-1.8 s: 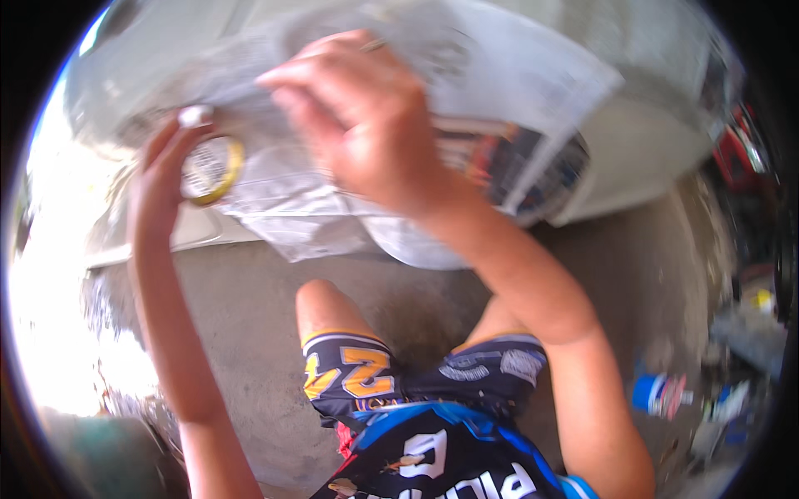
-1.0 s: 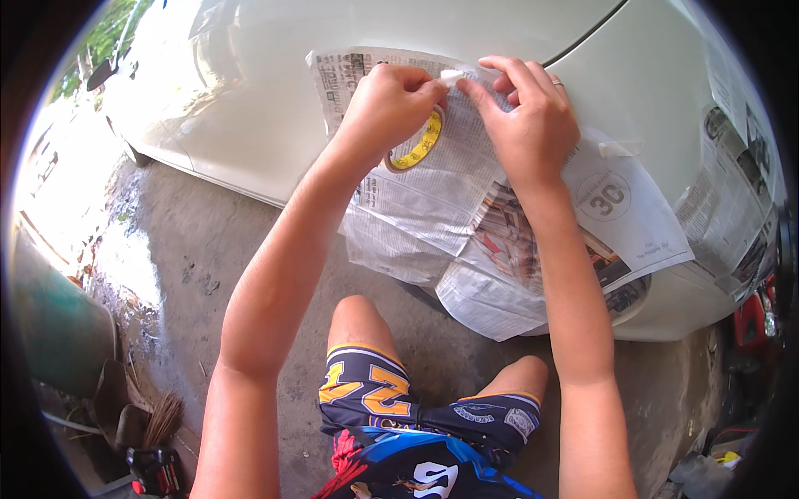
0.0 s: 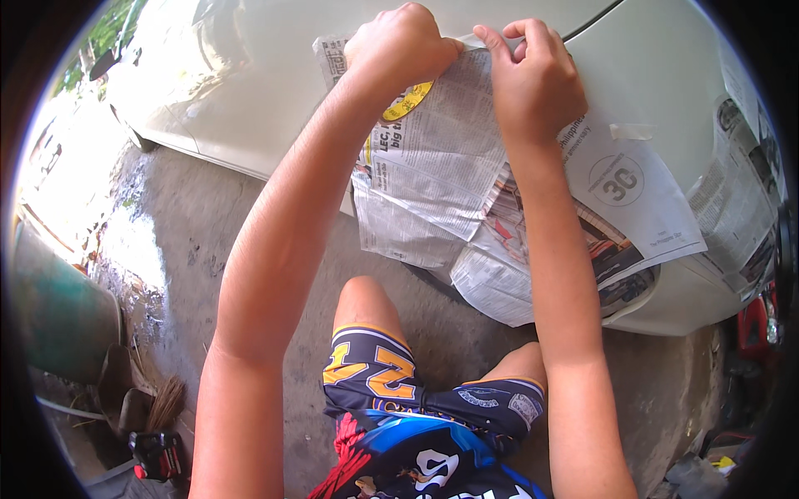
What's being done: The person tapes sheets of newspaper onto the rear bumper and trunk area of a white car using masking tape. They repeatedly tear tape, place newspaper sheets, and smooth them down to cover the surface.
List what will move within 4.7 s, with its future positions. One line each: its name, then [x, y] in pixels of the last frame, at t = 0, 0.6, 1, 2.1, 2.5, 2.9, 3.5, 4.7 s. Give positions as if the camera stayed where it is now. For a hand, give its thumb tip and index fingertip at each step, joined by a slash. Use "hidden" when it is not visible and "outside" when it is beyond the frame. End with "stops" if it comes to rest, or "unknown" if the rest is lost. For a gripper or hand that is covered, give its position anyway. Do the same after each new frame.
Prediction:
roll of masking tape: [406, 97] [385, 101] [368, 104] outside hidden hidden hidden hidden
newspaper sheet with Porsche 30 ad: [512, 181] [528, 190] stops
left hand: [443, 45]/[416, 51] [436, 51]/[419, 60] [385, 55]/[369, 48] outside unknown
right hand: [473, 35]/[510, 41] [466, 40]/[498, 32] [447, 38]/[486, 31] unknown

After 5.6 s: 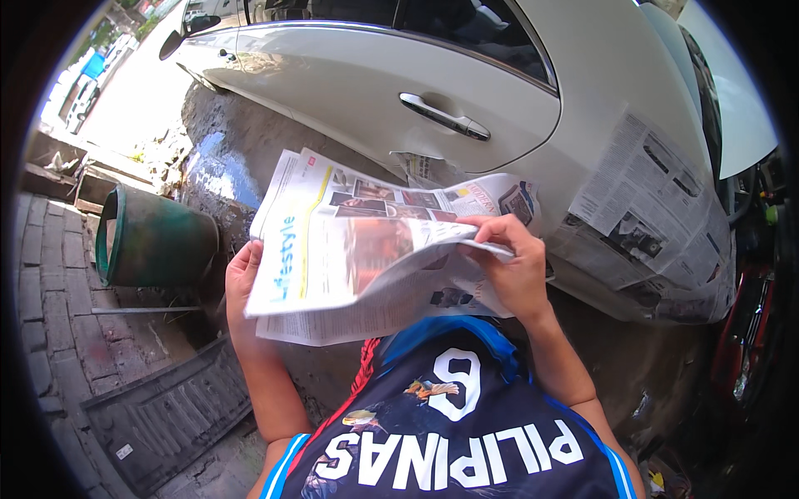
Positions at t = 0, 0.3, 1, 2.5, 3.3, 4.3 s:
roll of masking tape: hidden hidden hidden [375, 247] [309, 216] [324, 287]
folded Lifestyle newspaper section: [381, 237] [524, 122] hidden [709, 135] stops
newspaper sheet with Lacoste ad: [362, 322] [363, 276] [328, 223] [441, 224] [422, 227] [426, 258]
left hand: [253, 242]/[273, 243] [225, 251]/[238, 253] [250, 176]/[260, 186] [417, 273]/[392, 283] [327, 218]/[332, 227] [313, 253]/[328, 251]
right hand: [464, 248]/[477, 232] [628, 218]/[632, 198] unknown

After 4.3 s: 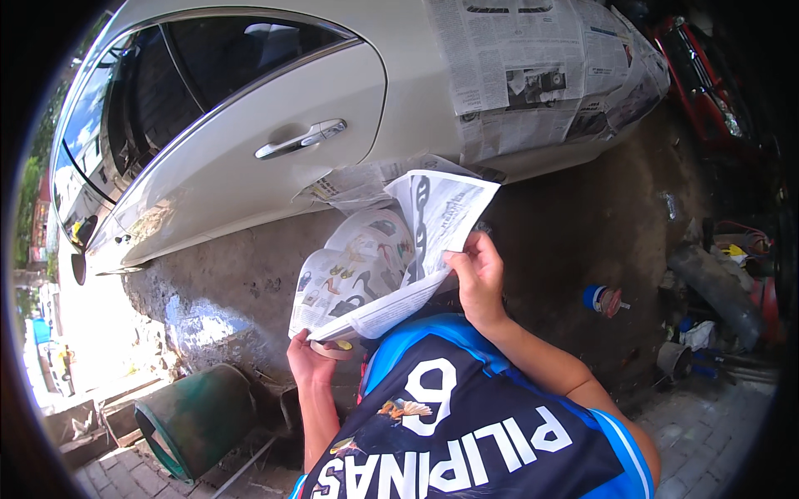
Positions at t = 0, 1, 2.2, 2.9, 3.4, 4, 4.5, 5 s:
roll of masking tape: [332, 347] hidden [196, 1] [457, 15] [452, 21] [422, 11] [306, 24] [318, 42]
newspaper sheet with Lacoste ad: [381, 259] [342, 135] [335, 108] [376, 98] [388, 95] [375, 102] stops
left hand: [302, 329]/[312, 318] [185, 109]/[195, 108] outside [486, 59]/[491, 41] [471, 70]/[492, 56] [425, 67]/[461, 53] [335, 28]/[375, 14] [365, 32]/[372, 8]
right hand: [448, 253]/[452, 246] [424, 32]/[431, 32] [396, 209]/[405, 192] [435, 177]/[443, 178] [451, 164]/[459, 157] [446, 157]/[452, 159] [448, 162]/[454, 166] [449, 163]/[463, 172]

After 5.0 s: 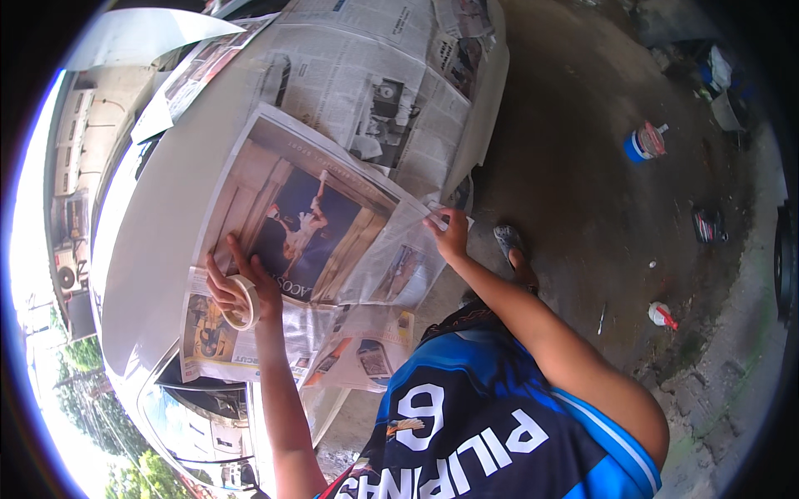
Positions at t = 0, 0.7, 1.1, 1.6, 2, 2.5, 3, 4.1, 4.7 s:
roll of masking tape: [238, 303] [237, 298] [235, 305] [233, 308] [239, 307] [231, 249] [249, 227] [269, 229] [271, 224]
newspaper sheet with Lacoste ad: [318, 268] [312, 263] [314, 270] [305, 269] [287, 274] [280, 272] stops
left hand: [249, 255]/[228, 239] [252, 249]/[231, 234] [273, 259]/[237, 239] [275, 266]/[237, 241] [276, 266]/[243, 242] [258, 255]/[216, 222] [288, 223]/[232, 189] [238, 204]/[252, 219] [237, 198]/[249, 218]
right hand: [424, 219]/[440, 212] [424, 221]/[432, 225] [431, 221]/[429, 223] [456, 236]/[458, 239] [296, 183]/[286, 187] [261, 180]/[250, 171] [268, 201]/[255, 194] [238, 152]/[241, 144] [234, 185]/[239, 146]

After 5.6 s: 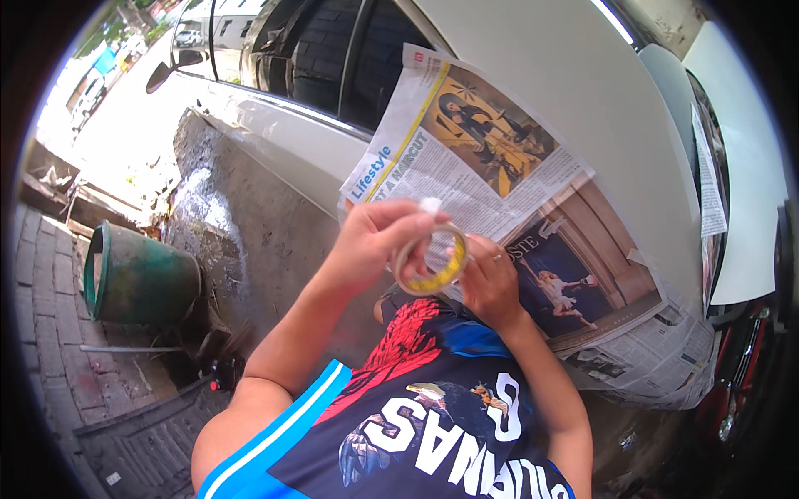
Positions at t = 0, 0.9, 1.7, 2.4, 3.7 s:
roll of masking tape: [431, 258] [348, 210] [372, 73] [467, 126] hidden
left hand: [420, 217]/[438, 218] [353, 205]/[341, 181] [438, 121]/[447, 91] [481, 155]/[495, 107] [475, 85]/[459, 93]
right hand: [459, 266]/[459, 246] [386, 191]/[388, 175] [460, 155]/[458, 146] [504, 129]/[513, 124] [491, 79]/[541, 84]

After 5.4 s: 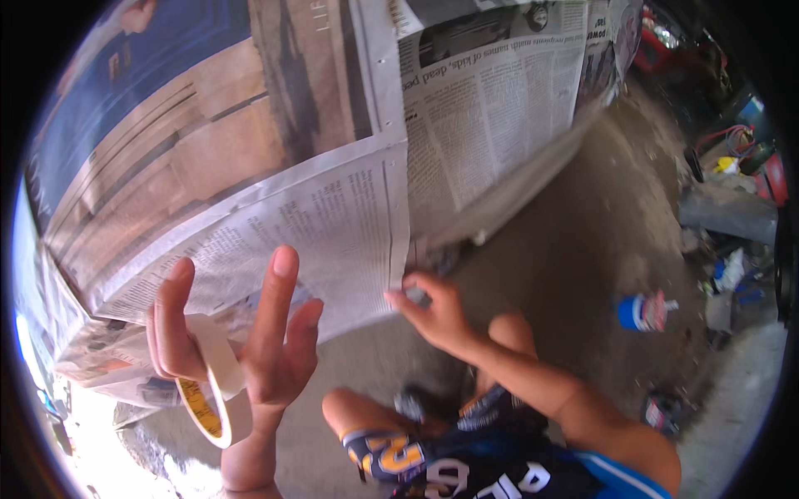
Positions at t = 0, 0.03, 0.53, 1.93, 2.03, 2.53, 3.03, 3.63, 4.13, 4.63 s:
roll of masking tape: [208, 382] [214, 379] [218, 261] [304, 301] [304, 305] [311, 340] [326, 397] [305, 347] [299, 326] [315, 308]
left hand: [301, 296]/[262, 247] [305, 287]/[266, 238] [308, 170]/[287, 116] [364, 245]/[353, 215] [365, 248]/[351, 215] [375, 269]/[338, 235] [373, 333]/[258, 303] [348, 275]/[351, 249] [345, 259]/[349, 232] [366, 243]/[370, 219]
right hand: [389, 298]/[400, 291] [386, 297]/[396, 293] [370, 270]/[375, 266] [408, 188]/[401, 171] [420, 260]/[413, 254] [395, 298]/[405, 274] [392, 326]/[393, 314] [388, 281]/[395, 246] [378, 281]/[377, 248] [379, 275]/[385, 235]

